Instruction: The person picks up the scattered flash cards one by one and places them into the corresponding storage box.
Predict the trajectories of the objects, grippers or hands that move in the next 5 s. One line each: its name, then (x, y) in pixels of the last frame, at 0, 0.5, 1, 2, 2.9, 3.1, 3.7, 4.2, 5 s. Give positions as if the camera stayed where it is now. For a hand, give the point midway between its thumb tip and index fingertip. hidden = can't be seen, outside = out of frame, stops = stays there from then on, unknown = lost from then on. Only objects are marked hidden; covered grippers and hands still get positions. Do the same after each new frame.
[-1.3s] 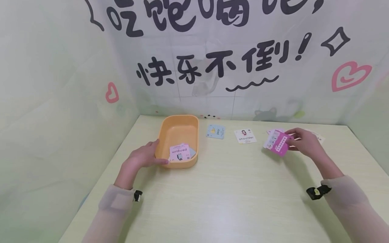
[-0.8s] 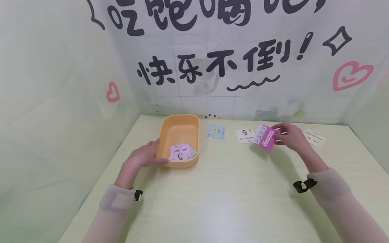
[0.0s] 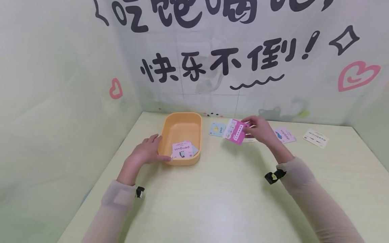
orange plastic storage box: (181, 138) (181, 138) (181, 139) (182, 140) (189, 144) (190, 143) (188, 147) stops
magenta and white flash card: (235, 132) (211, 133) (190, 144) (189, 148) (198, 152) (196, 157) stops
left hand: (161, 147) (164, 134) (176, 123) (182, 125) (182, 126) (183, 128) (183, 130) (181, 133) unknown
right hand: (236, 126) (212, 127) (189, 137) (185, 141) (195, 146) (198, 144) (235, 132) (265, 125) (278, 128)

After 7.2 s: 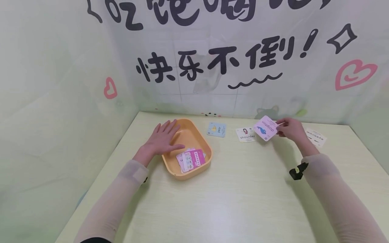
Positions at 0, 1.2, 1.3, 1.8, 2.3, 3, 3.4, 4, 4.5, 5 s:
pink dolphin flash card: (266, 128) (218, 127) (215, 129) (203, 137) (198, 146) (200, 152) (200, 150) (193, 159) stops
right hand: (270, 126) (223, 122) (219, 123) (207, 131) (200, 139) (198, 144) (201, 143) (207, 141) (231, 134) (264, 131)

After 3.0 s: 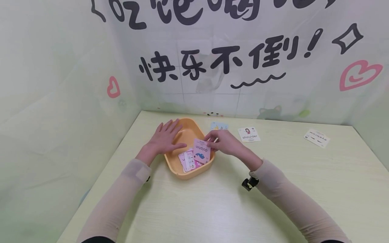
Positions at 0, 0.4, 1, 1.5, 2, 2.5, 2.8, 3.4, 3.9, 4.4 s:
pink dolphin flash card: (202, 151) (202, 150) (195, 159) stops
right hand: (201, 144) (203, 143) (210, 141) (233, 134) (266, 131) (296, 128) (307, 129) (314, 134) unknown

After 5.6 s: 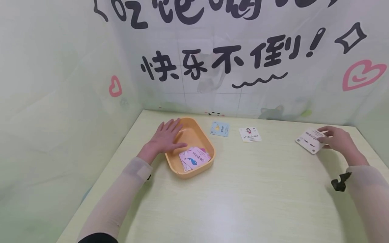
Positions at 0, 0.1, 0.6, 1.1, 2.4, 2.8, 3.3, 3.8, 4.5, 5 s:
white eyebrow flash card: (311, 141) (309, 140) (300, 137) (286, 133) (230, 134) (217, 135) (204, 141) (200, 149) (196, 159) (196, 159)
right hand: (313, 135) (311, 134) (300, 131) (285, 127) (228, 128) (214, 129) (201, 135) (196, 141) (202, 141) (219, 132)

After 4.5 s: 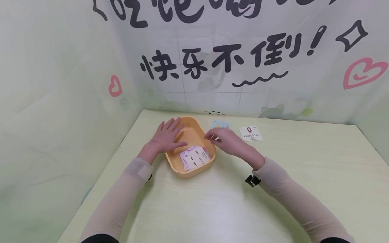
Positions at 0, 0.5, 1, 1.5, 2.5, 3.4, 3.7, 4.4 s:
white shoulder flash card: (250, 133) (250, 133) (250, 133) (249, 133) (248, 132) (231, 127) (223, 128) (201, 138)
right hand: (203, 141) (220, 132) (237, 127) (246, 131) (247, 128) (231, 120) (224, 120) (201, 130)

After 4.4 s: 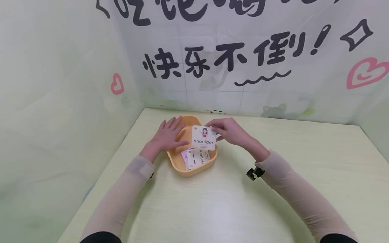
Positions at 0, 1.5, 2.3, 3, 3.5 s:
white shoulder flash card: (204, 137) (199, 156) stops
right hand: (203, 129) (197, 140) (208, 126) (219, 126) (225, 125)

